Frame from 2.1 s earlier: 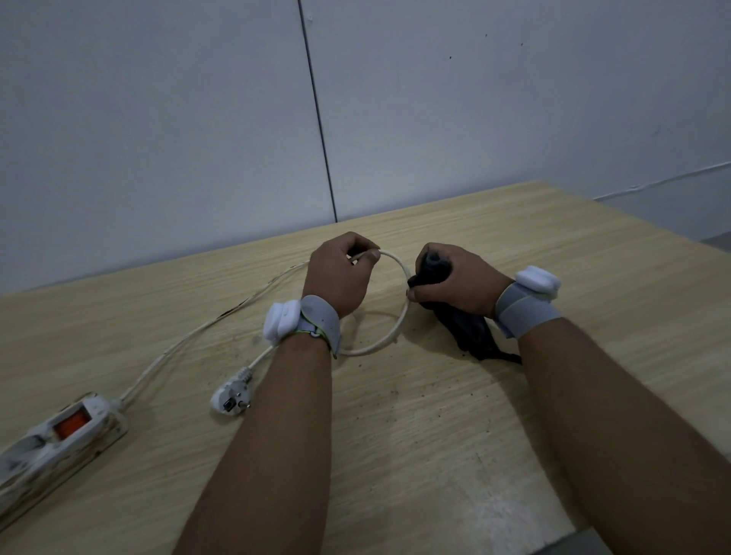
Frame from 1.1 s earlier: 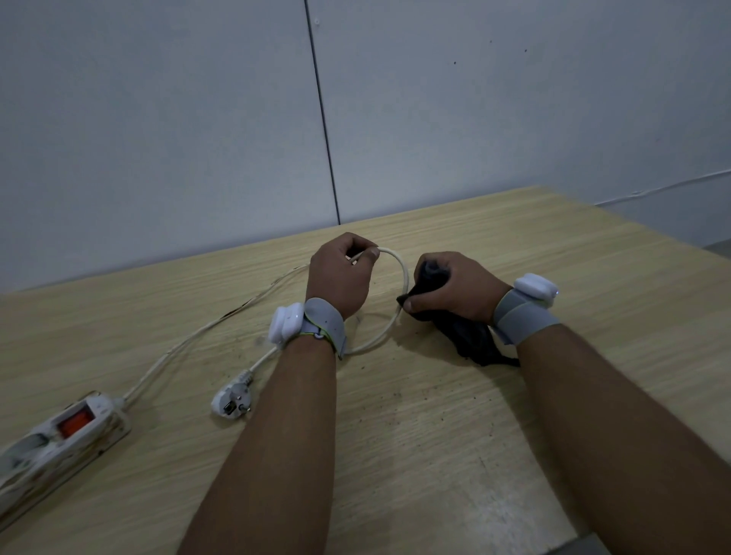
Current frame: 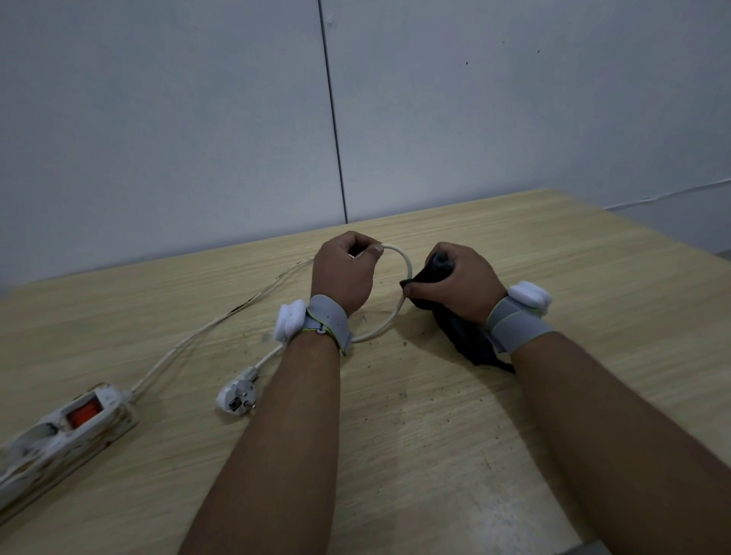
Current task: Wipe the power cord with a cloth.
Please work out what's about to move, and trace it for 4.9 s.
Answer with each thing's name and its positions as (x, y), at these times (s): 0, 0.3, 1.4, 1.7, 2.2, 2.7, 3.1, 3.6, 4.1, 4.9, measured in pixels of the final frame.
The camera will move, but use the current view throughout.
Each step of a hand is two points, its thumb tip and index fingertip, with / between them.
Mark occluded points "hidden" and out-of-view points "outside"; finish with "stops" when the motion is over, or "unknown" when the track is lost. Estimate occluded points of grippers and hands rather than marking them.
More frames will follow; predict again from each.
black cloth: (452, 324) (446, 328) (449, 327) (450, 321) (444, 319) (447, 321) (442, 316) (441, 311) (446, 306) (449, 309)
white power cord with plug: (394, 248) (395, 251) (399, 258) (398, 256) (391, 259) (387, 247) (389, 245) (392, 248) (391, 250) (392, 263)
left hand: (377, 243)/(379, 250) (378, 245)/(381, 252) (383, 253)/(384, 259) (384, 254)/(385, 260) (375, 252)/(378, 257) (367, 243)/(371, 249) (371, 241)/(376, 247) (376, 244)/(379, 252) (378, 248)/(380, 257) (381, 261)/(382, 270)
right hand: (402, 288)/(430, 276) (395, 304)/(418, 284) (406, 289)/(428, 275) (414, 264)/(442, 261) (403, 276)/(429, 269) (411, 281)/(423, 281) (413, 289)/(409, 282) (418, 280)/(410, 275) (418, 255)/(420, 256) (413, 265)/(433, 253)

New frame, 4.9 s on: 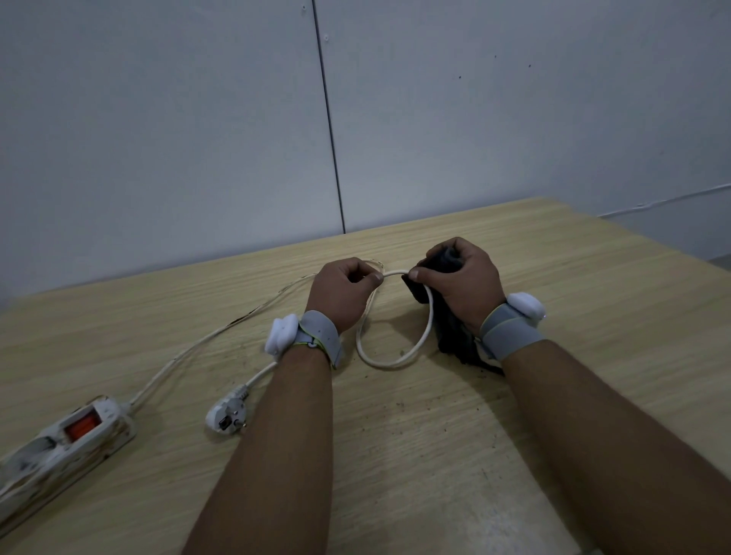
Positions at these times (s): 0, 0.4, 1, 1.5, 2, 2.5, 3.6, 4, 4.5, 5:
black cloth: (445, 318) (446, 300) (440, 321) (445, 323) (441, 339) (436, 340) (420, 339) (417, 336) (415, 325) (389, 343)
white power cord with plug: (388, 274) (387, 278) (387, 277) (392, 298) (374, 307) (355, 321) (344, 313) (342, 313) (345, 314) (338, 320)
left hand: (378, 271)/(379, 280) (378, 274)/(379, 283) (379, 274)/(380, 282) (380, 287)/(392, 292) (365, 298)/(378, 297) (332, 327)/(324, 343) (333, 331)/(325, 322) (329, 332)/(322, 320) (332, 332)/(336, 323) (332, 325)/(337, 322)
right hand: (409, 275)/(429, 263) (435, 247)/(442, 250) (409, 269)/(416, 279) (403, 277)/(420, 273) (401, 315)/(403, 295) (402, 318)/(400, 299) (400, 320)/(404, 306) (401, 317)/(400, 305) (375, 299)/(381, 288) (348, 307)/(361, 295)

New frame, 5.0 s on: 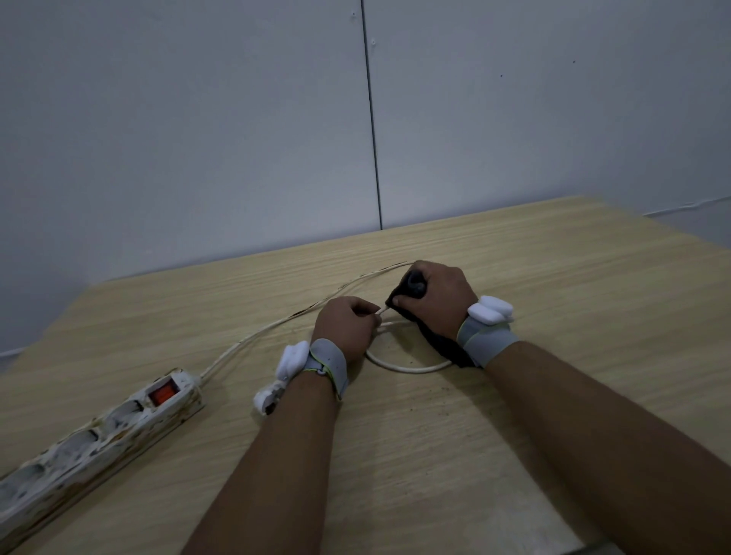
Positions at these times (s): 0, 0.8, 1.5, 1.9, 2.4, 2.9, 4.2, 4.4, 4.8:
black cloth: (432, 333) (454, 325) (453, 336) (455, 337) (451, 340) (464, 328) (460, 330) (435, 343) (462, 331)
white power cord with plug: (383, 310) (394, 307) (400, 319) (400, 321) (397, 321) (403, 319) (402, 314) (387, 319) (404, 314)
left hand: (377, 315)/(382, 312) (383, 313)/(381, 313) (390, 320)/(391, 321) stops
right hand: (393, 298)/(406, 287) (423, 283)/(438, 276) (419, 303)/(428, 292) (416, 306)/(428, 294) (407, 310)/(421, 296) (422, 292)/(437, 281) (421, 286)/(438, 277) (389, 312)/(406, 298) (428, 293)/(439, 283)

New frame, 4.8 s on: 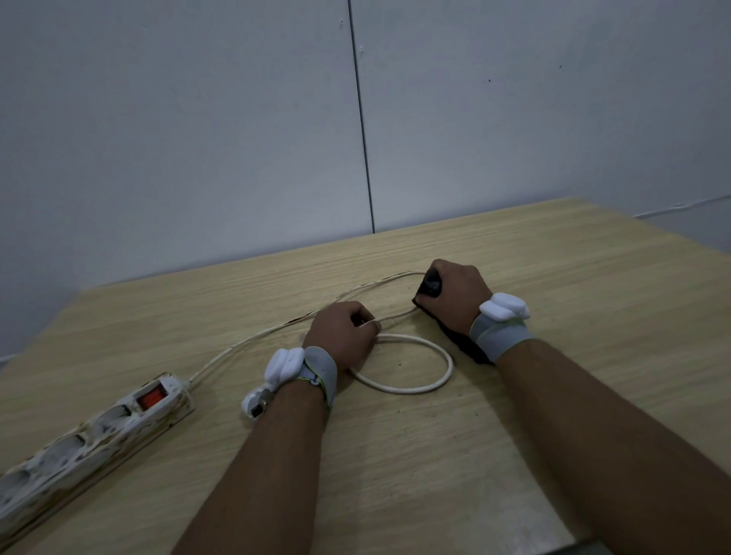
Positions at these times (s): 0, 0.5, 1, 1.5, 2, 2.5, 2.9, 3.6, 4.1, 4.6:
black cloth: (451, 332) (468, 327) (477, 322) (471, 312) (458, 331) (450, 330) (463, 325) (445, 334) (438, 331) (449, 334)
white power cord with plug: (393, 316) (404, 320) (428, 305) (419, 310) (408, 312) (404, 317) (413, 310) (400, 317) (396, 317) (402, 315)
left hand: (376, 321)/(375, 325) (382, 325)/(375, 321) (419, 313)/(415, 308) (402, 317)/(395, 312) (395, 316)/(394, 318) (395, 316)/(394, 319) (395, 308)/(395, 314) (384, 297)/(379, 309) (391, 303)/(395, 300) (381, 319)/(387, 293)
right hand: (417, 295)/(428, 285) (436, 282)/(447, 274) (447, 274)/(461, 271) (430, 281)/(441, 270) (422, 292)/(433, 285) (411, 303)/(424, 289) (432, 284)/(444, 277) (405, 298)/(419, 289) (400, 294)/(409, 285) (414, 296)/(423, 284)

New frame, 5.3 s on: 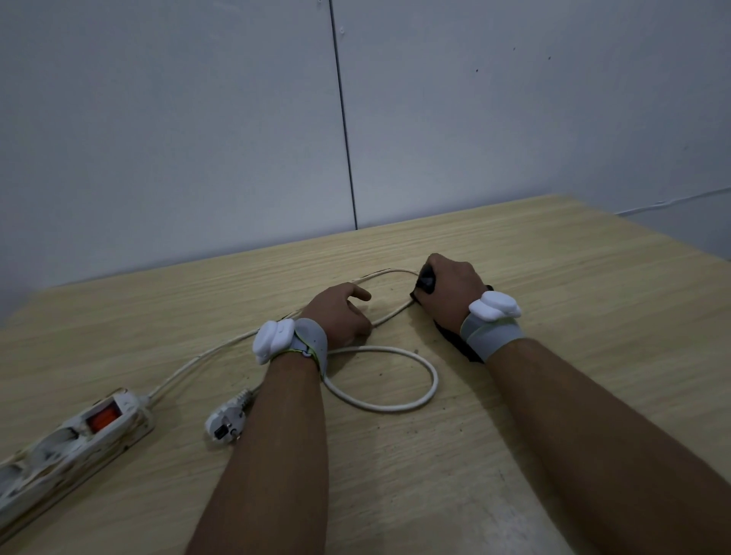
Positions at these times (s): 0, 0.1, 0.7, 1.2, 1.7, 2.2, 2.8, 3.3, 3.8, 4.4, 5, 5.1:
black cloth: (447, 332) (452, 323) (459, 324) (460, 319) (463, 304) (462, 305) (459, 298) (455, 295) (452, 289) stops
white power cord with plug: (393, 314) (401, 308) (420, 293) (420, 292) (420, 288) (421, 289) (414, 264) (412, 267) (414, 263) (410, 287) stops
left hand: (369, 323)/(371, 296) (379, 319)/(376, 297) (416, 298)/(411, 308) (411, 295)/(410, 307) (412, 298)/(412, 304) (413, 297)/(412, 303) (406, 276)/(407, 278) (409, 279)/(411, 278) (410, 275)/(412, 274) (407, 296)/(414, 298) stops
right hand: (417, 285)/(429, 278) (426, 278)/(437, 273) (422, 292)/(437, 278) (431, 281)/(443, 269) (433, 268)/(443, 257) (429, 273)/(439, 261) (436, 260)/(448, 257) (428, 255)/(436, 255) (423, 253)/(431, 256) (418, 276)/(423, 260) (415, 268)/(420, 256) (412, 269)/(417, 255)

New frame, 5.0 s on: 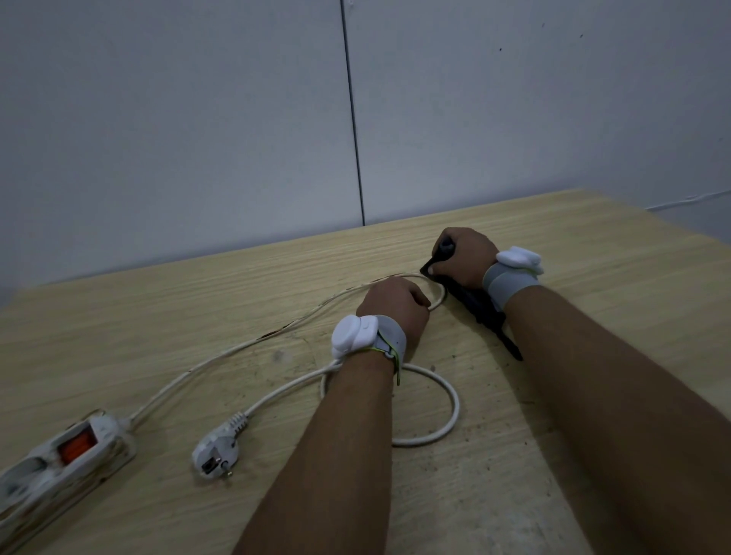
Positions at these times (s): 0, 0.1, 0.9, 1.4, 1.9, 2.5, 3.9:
black cloth: (467, 295) (464, 295) (455, 294) (451, 293) (442, 294) (454, 279) (404, 270)
white power cord with plug: (437, 303) (437, 303) (431, 303) (426, 301) (422, 302) (406, 309) (406, 309)
left hand: (421, 303)/(428, 304) (421, 304)/(428, 304) (419, 305)/(429, 305) (419, 305)/(427, 306) (416, 305)/(428, 306) (414, 279)/(417, 283) (395, 261)/(389, 247)
right hand: (429, 271)/(435, 257) (425, 272)/(431, 257) (418, 269)/(423, 255) (414, 273)/(417, 256) (405, 270)/(403, 258) (415, 244)/(416, 239) (403, 232)/(391, 224)

